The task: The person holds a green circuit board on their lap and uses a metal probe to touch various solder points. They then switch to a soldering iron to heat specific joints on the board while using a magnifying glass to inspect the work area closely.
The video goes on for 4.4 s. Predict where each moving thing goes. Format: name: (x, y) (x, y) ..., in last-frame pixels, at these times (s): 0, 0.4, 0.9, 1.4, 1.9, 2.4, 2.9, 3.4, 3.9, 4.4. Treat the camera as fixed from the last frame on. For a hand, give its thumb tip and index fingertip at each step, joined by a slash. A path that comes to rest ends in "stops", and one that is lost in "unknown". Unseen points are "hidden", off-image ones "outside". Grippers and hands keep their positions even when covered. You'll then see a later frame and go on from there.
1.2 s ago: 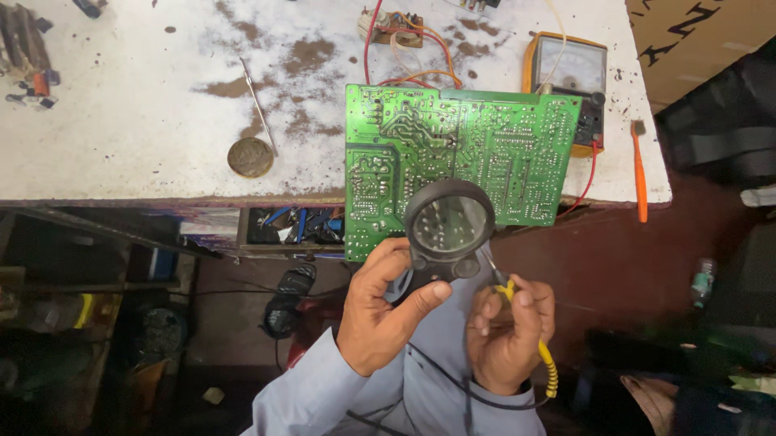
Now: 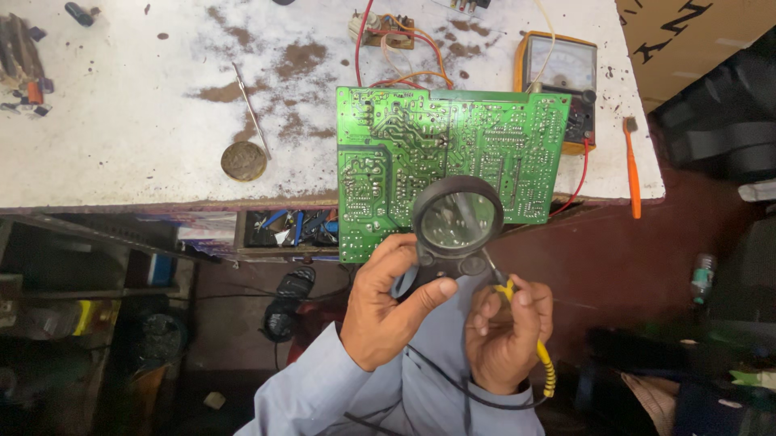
yellow-handled soldering iron: (512, 292) (511, 285) (504, 277) stops
right hand: (525, 295)/(515, 283) (525, 286)/(517, 277) (519, 276)/(512, 270) stops

